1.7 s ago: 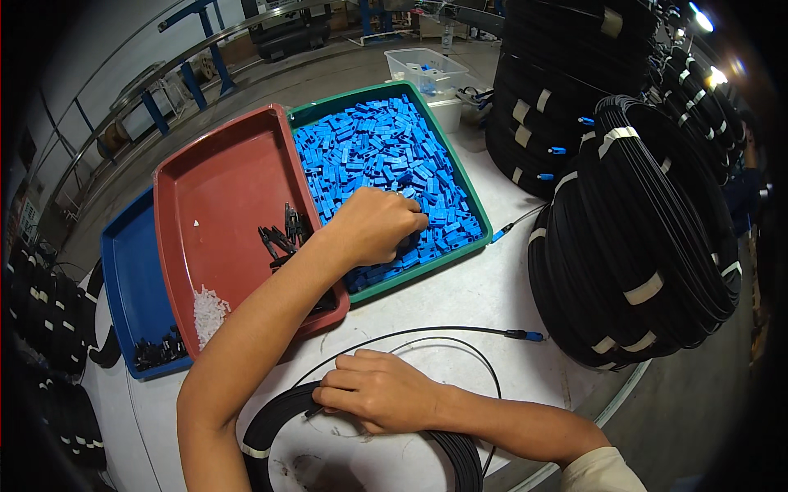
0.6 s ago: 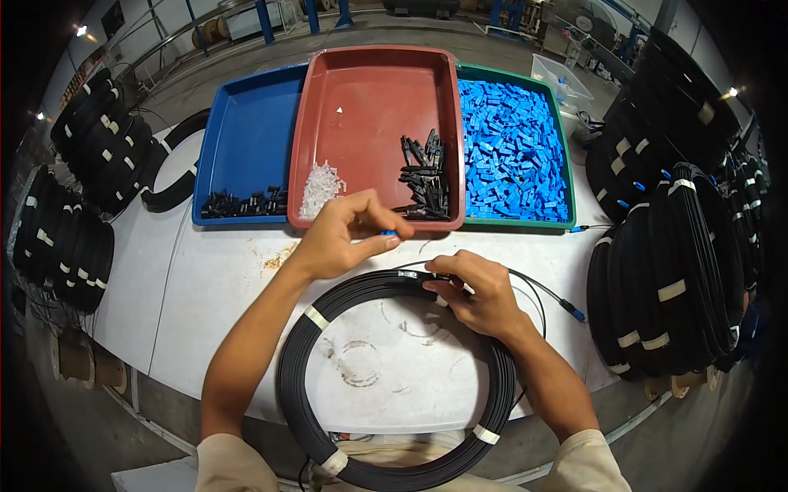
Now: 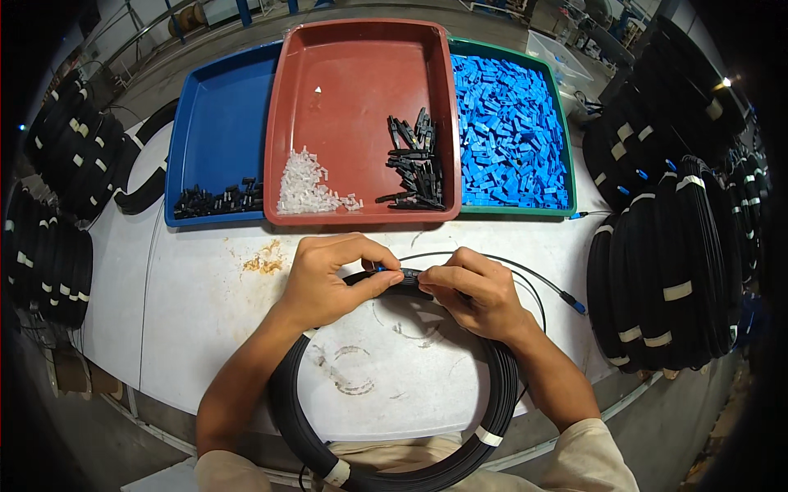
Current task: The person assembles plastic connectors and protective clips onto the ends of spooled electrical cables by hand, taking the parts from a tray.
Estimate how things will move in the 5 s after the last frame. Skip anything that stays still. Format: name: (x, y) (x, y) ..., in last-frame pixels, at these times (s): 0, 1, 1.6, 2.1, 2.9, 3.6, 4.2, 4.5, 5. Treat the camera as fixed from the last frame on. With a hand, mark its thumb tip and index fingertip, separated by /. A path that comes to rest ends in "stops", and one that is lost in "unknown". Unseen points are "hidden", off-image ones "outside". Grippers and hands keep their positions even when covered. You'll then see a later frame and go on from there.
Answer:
blue plastic connector housing: (379, 268) hidden (382, 268) (380, 270) (375, 278) (384, 286) (395, 289) (395, 282) (392, 276)
left hand: (397, 275)/(393, 266) (392, 288)/(397, 277) (396, 285)/(397, 260) (393, 293)/(384, 259) (390, 302)/(348, 272) (396, 303)/(363, 288) (408, 314)/(384, 291) (402, 291)/(395, 278) (396, 286)/(396, 259)
right hand: (430, 288)/(421, 276) (416, 299)/(412, 286) (419, 298)/(417, 283) (426, 292)/(421, 275) (422, 292)/(431, 267) (419, 298)/(429, 274) (421, 292)/(426, 272) (423, 286)/(435, 270) (427, 283)/(436, 271)

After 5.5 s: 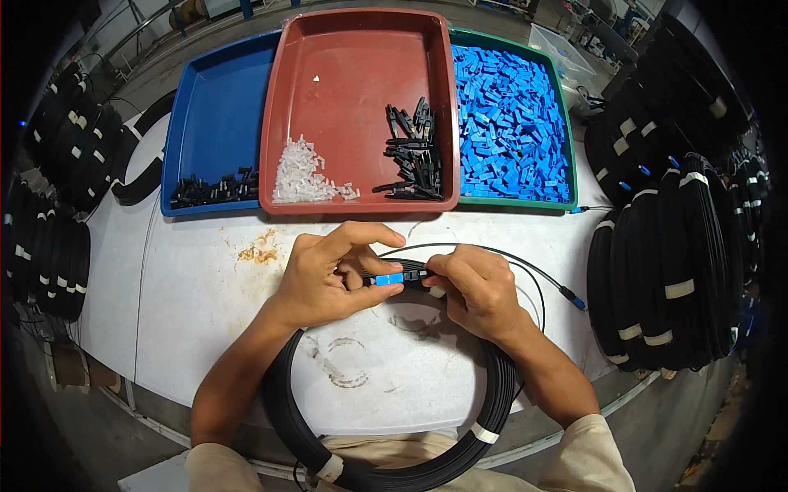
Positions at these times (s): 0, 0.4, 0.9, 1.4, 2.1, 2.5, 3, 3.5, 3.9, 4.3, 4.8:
left hand: (390, 287)/(392, 240) (389, 290)/(395, 243) (397, 285)/(401, 247) (395, 284)/(395, 248) (397, 284)/(396, 253) (397, 285)/(395, 253) (398, 283)/(396, 251) (396, 284)/(396, 266) (399, 289)/(404, 277) (398, 292)/(398, 285) (400, 297)/(405, 291)
right hand: (430, 278)/(432, 270) (434, 285)/(427, 272) (434, 284)/(431, 272) (435, 283)/(434, 271) (434, 281)/(430, 270) (436, 282)/(432, 270) (432, 282)/(426, 269) (431, 281)/(427, 269) (424, 288)/(421, 274) (426, 287)/(421, 271) (430, 294)/(420, 275)

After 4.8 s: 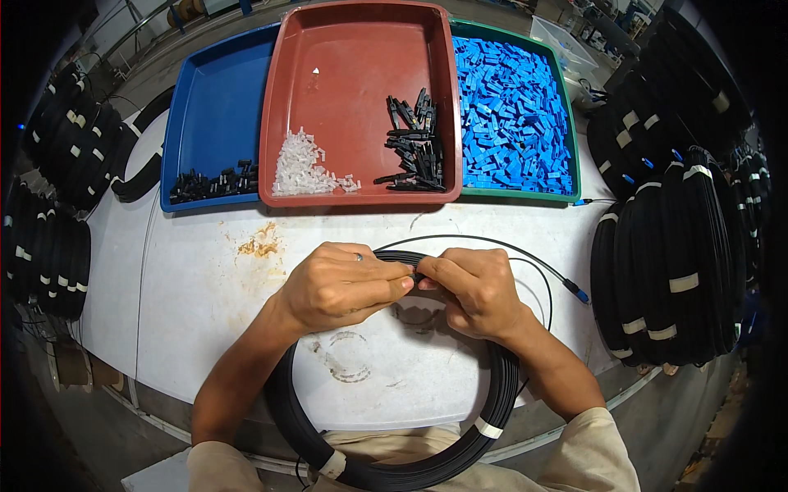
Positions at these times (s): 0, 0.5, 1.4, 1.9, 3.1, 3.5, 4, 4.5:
right hand: (433, 287)/(422, 267) (436, 286)/(425, 266) (433, 284)/(426, 267) (440, 275)/(430, 270) (436, 282)/(437, 274) (439, 286)/(435, 277) stops

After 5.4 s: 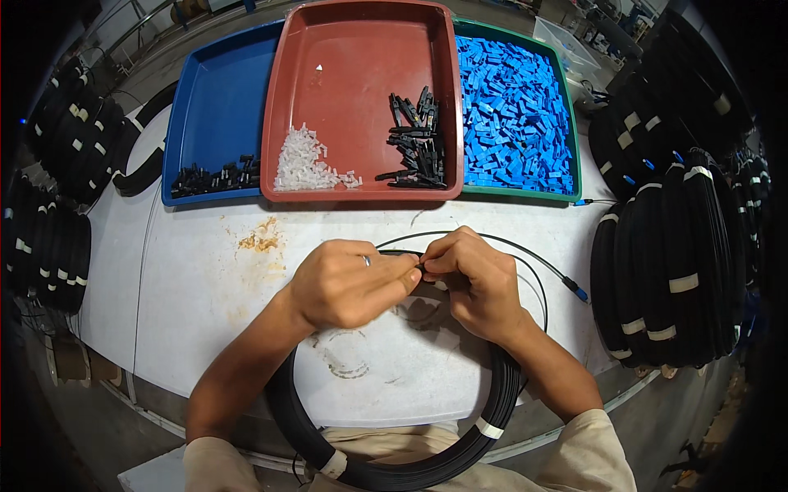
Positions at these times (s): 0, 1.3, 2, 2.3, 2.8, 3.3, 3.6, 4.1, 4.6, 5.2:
left hand: (405, 276)/(398, 279) (407, 278)/(402, 276) (413, 281)/(407, 274) (402, 280)/(401, 278) (403, 276)/(404, 280) (409, 279)/(400, 278) (407, 276)/(400, 275) (410, 279)/(404, 284) (410, 279)/(403, 276) (408, 282)/(415, 262)

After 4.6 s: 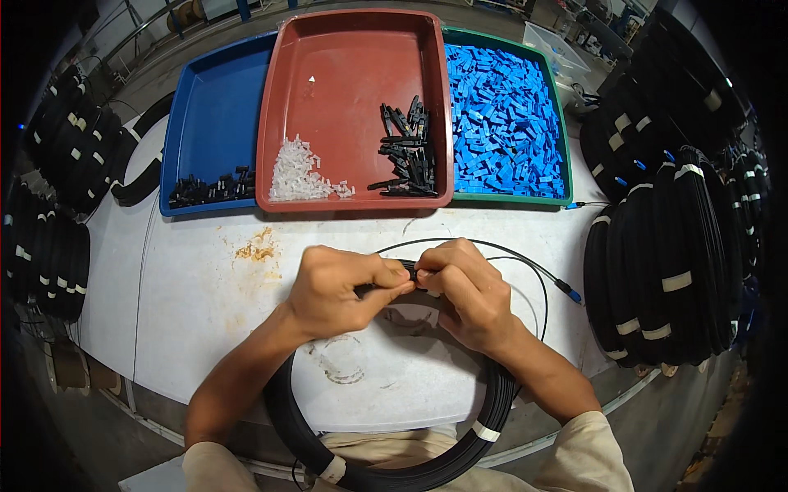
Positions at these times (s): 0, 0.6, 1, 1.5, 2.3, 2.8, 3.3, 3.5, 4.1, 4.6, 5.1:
black cable coil with tape bands: (389, 374) (390, 374) (392, 375) (391, 375) (389, 375) (389, 377) (384, 378) (383, 381) (365, 409) (380, 378) (390, 365)
blue plastic connector housing: hidden hidden (390, 270) (394, 272) (396, 274) (424, 225) (407, 254) (415, 248) (471, 309) (543, 390) (539, 388)
left hand: (404, 285)/(396, 281) (402, 288)/(408, 268) (396, 281)/(369, 194) (400, 280)/(382, 212) (403, 282)/(396, 226) (272, 208)/(282, 167) (292, 467)/(274, 419) (271, 486)/(275, 413) (297, 490)/(152, 443) (362, 464)/outside (369, 448)/(389, 481)
right hand: (432, 285)/(432, 280) (432, 275)/(431, 264) (431, 263)/(464, 227) (435, 262)/(472, 226) (435, 261)/(472, 233) (447, 237)/(467, 215) (416, 312)/(432, 226) (430, 290)/(440, 220) (478, 271)/(587, 174) (509, 325)/(568, 277) (575, 374)/(548, 311)

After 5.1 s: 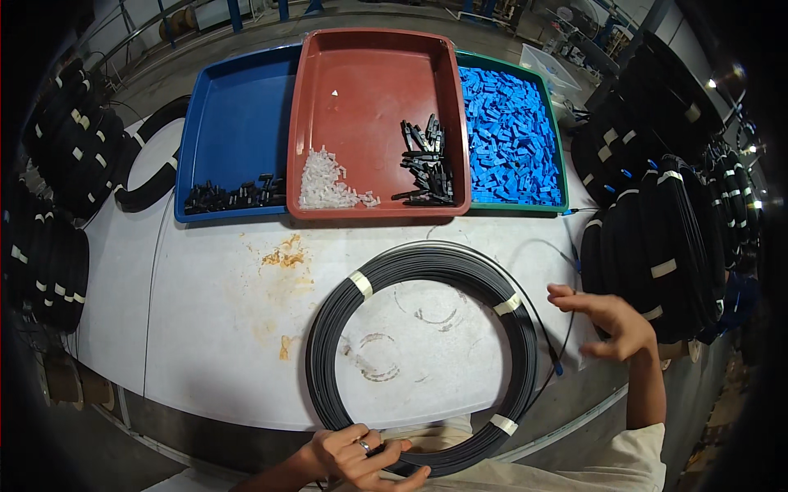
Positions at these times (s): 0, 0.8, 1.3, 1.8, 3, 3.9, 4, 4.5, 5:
black cable coil with tape bands: (422, 360) (432, 367) (422, 358) (422, 357) (611, 350) (695, 226) stops
blue plastic connector housing: (558, 368) (574, 373) hidden hidden hidden hidden hidden hidden hidden
left hand: (405, 443)/(433, 470) (432, 360)/(441, 329) (383, 247)/(395, 230) (394, 305)/(401, 244) (533, 283)/(553, 159) (668, 149)/(669, 130) (669, 147)/(670, 129) (675, 114)/(667, 112) (676, 126)/(674, 131)
right hand: (583, 357)/(557, 302) (533, 257)/(536, 246) (490, 254)/(493, 247) (520, 297)/(520, 285) (656, 399)/(692, 349) (727, 269)/(731, 250) (727, 268)/(730, 251) (737, 274)/(738, 266) (730, 280)/(731, 259)

